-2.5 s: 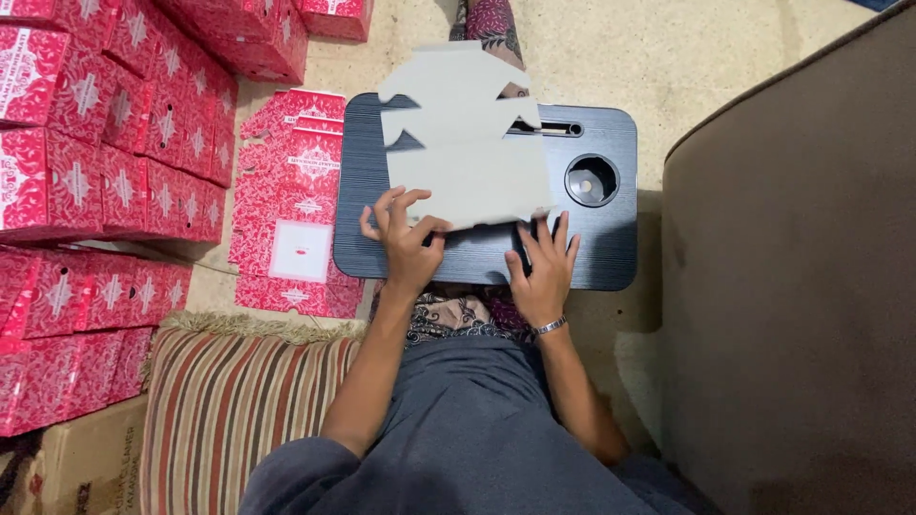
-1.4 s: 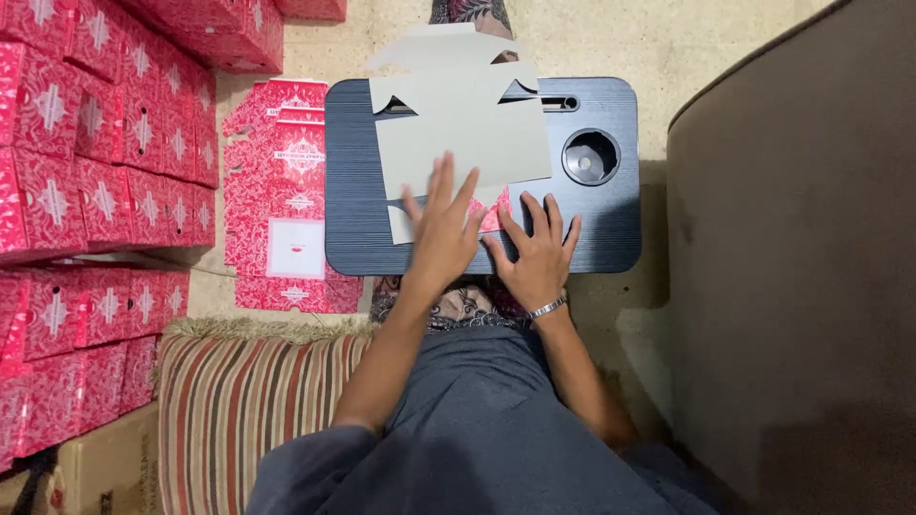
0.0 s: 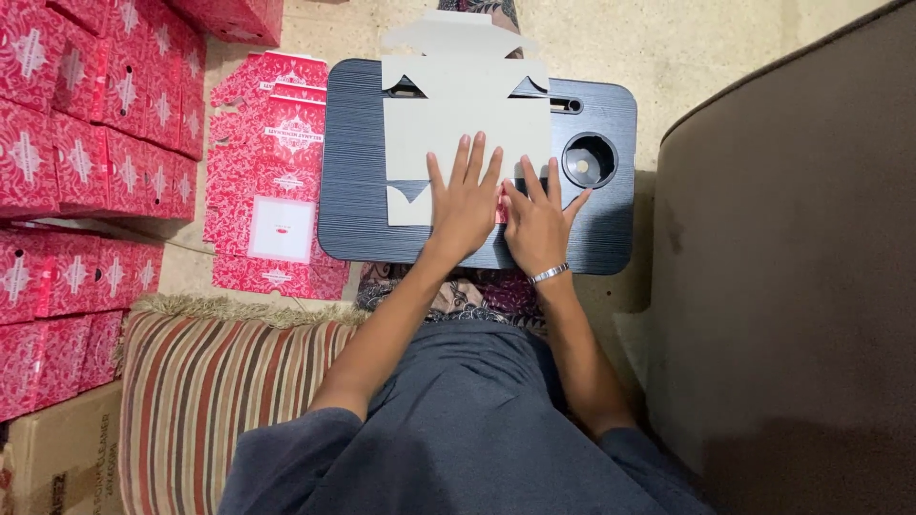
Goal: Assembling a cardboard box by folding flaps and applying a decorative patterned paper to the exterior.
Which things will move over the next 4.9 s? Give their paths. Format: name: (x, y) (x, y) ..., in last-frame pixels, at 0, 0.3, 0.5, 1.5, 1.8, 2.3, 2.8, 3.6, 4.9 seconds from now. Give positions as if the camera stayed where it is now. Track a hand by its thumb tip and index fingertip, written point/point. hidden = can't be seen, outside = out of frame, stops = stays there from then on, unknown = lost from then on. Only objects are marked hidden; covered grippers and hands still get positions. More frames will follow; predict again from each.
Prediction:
die-cut cardboard box blank, grey inside and pink patterned outside: (465, 123) (466, 122) (465, 124) (471, 149) stops
left hand: (498, 188)/(501, 151) (498, 188)/(499, 151) (499, 188)/(500, 152) (499, 230)/(494, 189) (489, 235)/(471, 171) (490, 235)/(503, 173) (493, 232)/(498, 167) (492, 243)/(496, 176) (512, 242)/(496, 171)
right hand: (505, 200)/(503, 186) (504, 208)/(501, 192) (504, 224)/(502, 209) (505, 238)/(554, 190) (472, 248)/(504, 193) (480, 251)/(497, 211) (480, 245)/(503, 210) (482, 174)/(503, 150) (499, 240)/(512, 204)

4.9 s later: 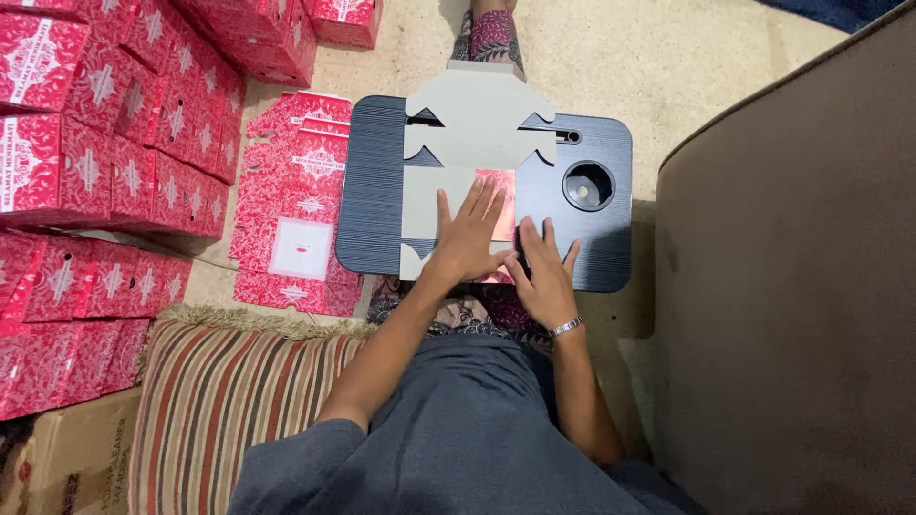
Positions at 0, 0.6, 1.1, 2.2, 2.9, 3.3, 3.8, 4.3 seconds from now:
die-cut cardboard box blank, grey inside and pink patterned outside: (477, 173) (476, 172) (479, 172) (477, 210) (475, 230) stops
left hand: (518, 257)/(503, 193) (510, 266)/(500, 253) (511, 253)/(489, 251) (495, 280)/(491, 276) (507, 241)/(504, 204) (509, 241)/(492, 189) (506, 242)/(503, 201) (505, 242)/(503, 203)
right hand: (505, 253)/(518, 222) (512, 250)/(523, 218) (515, 247)/(520, 226) (500, 258)/(505, 246) (504, 246)/(555, 200) (483, 252)/(521, 200) (487, 252)/(508, 208) (485, 254)/(515, 209)

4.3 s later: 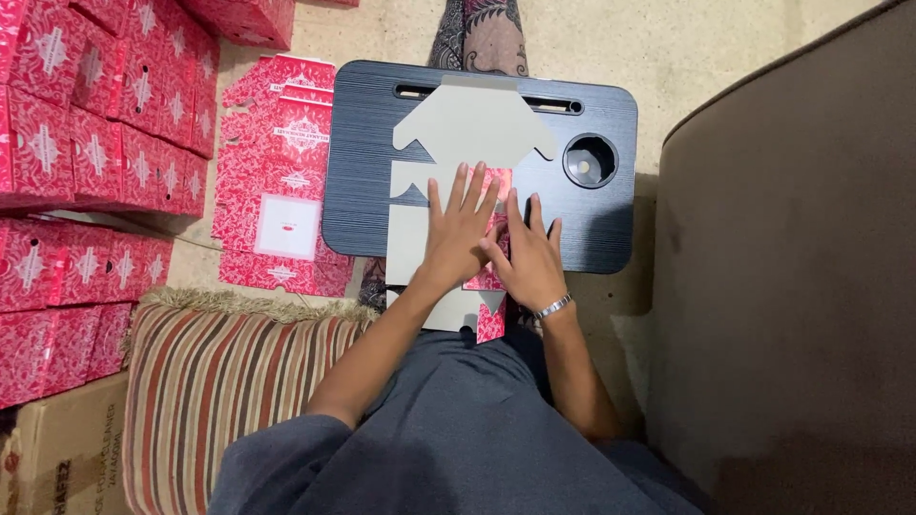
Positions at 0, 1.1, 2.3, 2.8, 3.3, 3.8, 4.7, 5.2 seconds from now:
die-cut cardboard box blank, grey inside and pink patterned outside: (467, 210) (464, 211) (469, 230) (471, 230) stops
left hand: (501, 224)/(499, 182) (498, 224)/(497, 180) (500, 236)/(504, 205) (479, 239)/(491, 175) (496, 233)/(499, 173) (505, 220)/(503, 165) (504, 208)/(500, 162) (505, 216)/(497, 164)
right hand: (479, 238)/(512, 190) (481, 236)/(509, 193) (510, 198)/(560, 148) (478, 202)/(495, 155) (473, 209)/(491, 160) (483, 205)/(496, 159) (499, 208)/(531, 170) (494, 189)/(529, 156)

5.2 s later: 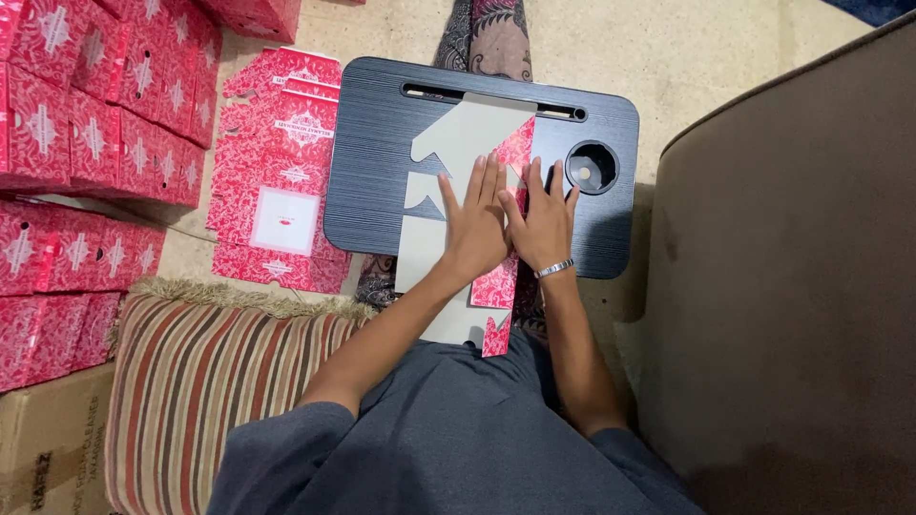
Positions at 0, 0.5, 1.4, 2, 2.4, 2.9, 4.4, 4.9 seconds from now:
die-cut cardboard box blank, grey inside and pink patterned outside: (477, 225) (479, 223) (478, 222) (473, 193) (477, 183) (474, 157) (484, 131) (483, 129)
left hand: (508, 218)/(502, 166) (515, 215)/(505, 169) (520, 215)/(505, 169) (519, 179)/(496, 133) (498, 214)/(483, 152) (472, 218)/(465, 175) (454, 241)/(406, 193) (486, 259)/(440, 202)
right hand: (499, 191)/(534, 159) (498, 166)/(535, 137) (497, 164)/(535, 131) (494, 244)/(513, 199) (493, 235)/(507, 195) (494, 205)/(506, 170) (478, 206)/(502, 171) (469, 220)/(499, 173)

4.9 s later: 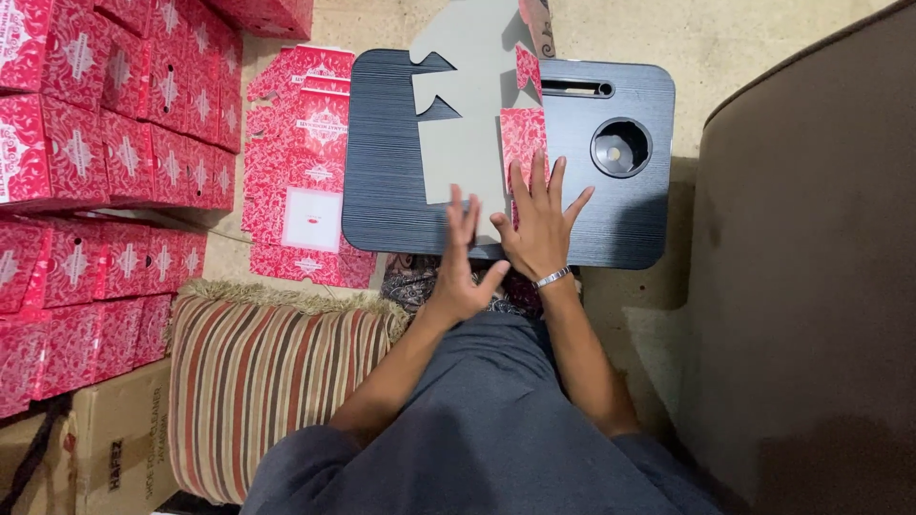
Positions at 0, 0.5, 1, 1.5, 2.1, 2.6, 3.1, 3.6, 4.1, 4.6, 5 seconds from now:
die-cut cardboard box blank, grey inside and pink patterned outside: (492, 119) (493, 119) (492, 121) (499, 116) (499, 115) (501, 117) (504, 115) (502, 116) (509, 114) stops
left hand: (502, 256)/(447, 202) (537, 277)/(514, 214) (517, 307)/(489, 253) (520, 264)/(485, 212) (524, 301)/(490, 241) (502, 245)/(441, 189) (484, 195)/(420, 153) (463, 165)/(405, 130) (520, 199)/(473, 135) (513, 232)/(485, 182) (512, 231)/(475, 184)
right hand: (483, 216)/(516, 162) (499, 207)/(510, 166) (501, 203)/(505, 166) (502, 199)/(513, 161) (501, 199)/(513, 161) (503, 200)/(515, 161) (501, 199)/(514, 162) (500, 201)/(510, 166) (505, 202)/(535, 155) (498, 203)/(512, 166) (501, 202)/(513, 165)

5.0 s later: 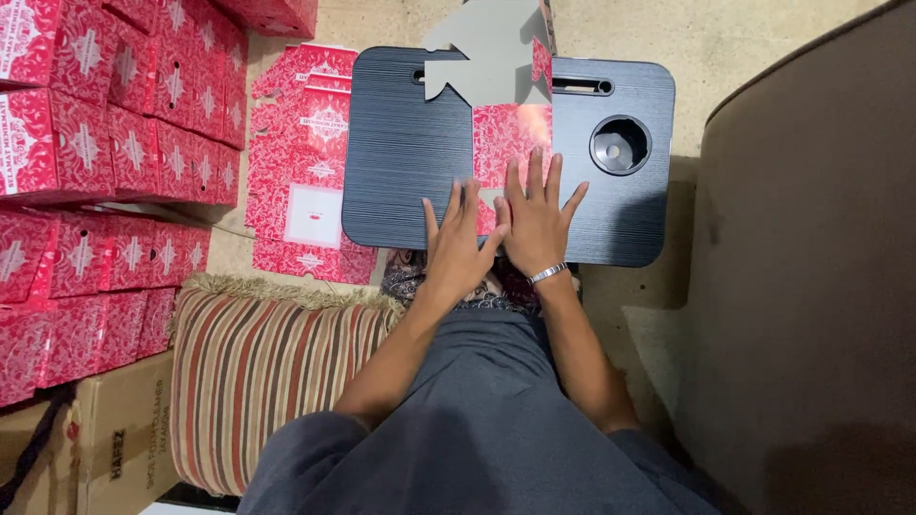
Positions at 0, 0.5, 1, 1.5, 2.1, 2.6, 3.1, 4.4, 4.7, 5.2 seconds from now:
die-cut cardboard box blank, grey inside and pink patterned outside: (510, 113) (510, 113) (512, 111) (511, 112) (506, 124) (507, 131) (503, 133) (483, 182) stops
left hand: (508, 226)/(472, 179) (505, 180)/(471, 134) (513, 152)/(475, 104) (506, 213)/(475, 165) (506, 254)/(479, 184) (498, 262)/(500, 206) (504, 259)/(499, 227) (441, 170)/(404, 127) (446, 173)/(399, 123) (483, 204)/(490, 173)
right hand: (498, 197)/(511, 162) (500, 199)/(511, 160) (498, 198)/(511, 160) (498, 198)/(510, 160) (497, 213)/(508, 176) (494, 227)/(508, 186) (499, 228)/(507, 190) (464, 227)/(503, 154) (462, 225)/(492, 166) (465, 222)/(492, 165)

